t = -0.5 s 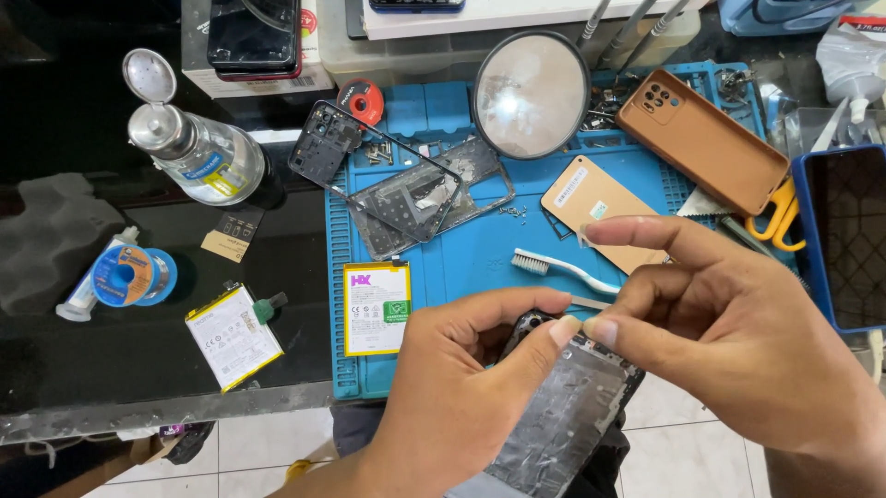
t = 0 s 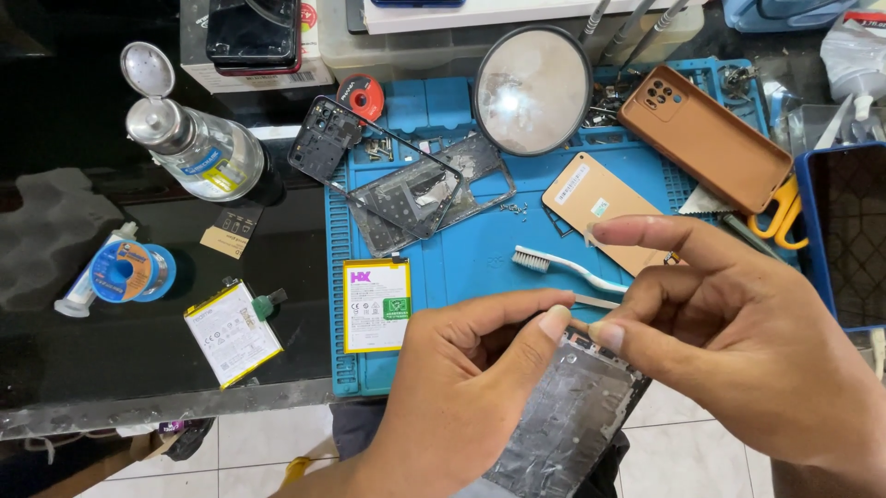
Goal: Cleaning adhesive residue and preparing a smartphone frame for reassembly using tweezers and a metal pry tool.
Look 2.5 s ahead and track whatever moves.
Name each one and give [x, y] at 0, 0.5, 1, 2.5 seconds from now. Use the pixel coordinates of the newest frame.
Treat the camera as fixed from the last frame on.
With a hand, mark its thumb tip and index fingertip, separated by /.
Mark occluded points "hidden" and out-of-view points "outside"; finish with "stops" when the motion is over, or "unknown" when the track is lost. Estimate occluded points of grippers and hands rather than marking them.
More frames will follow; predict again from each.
black and silver smartphone frame: [568, 418] [576, 429] [580, 443] [515, 407]
left hand: [560, 321]/[580, 303] [586, 340]/[590, 330] [580, 346]/[596, 326] [536, 281]/[552, 267]
right hand: [608, 328]/[592, 235] [618, 346]/[612, 240] [628, 355]/[619, 244] [552, 336]/[575, 321]

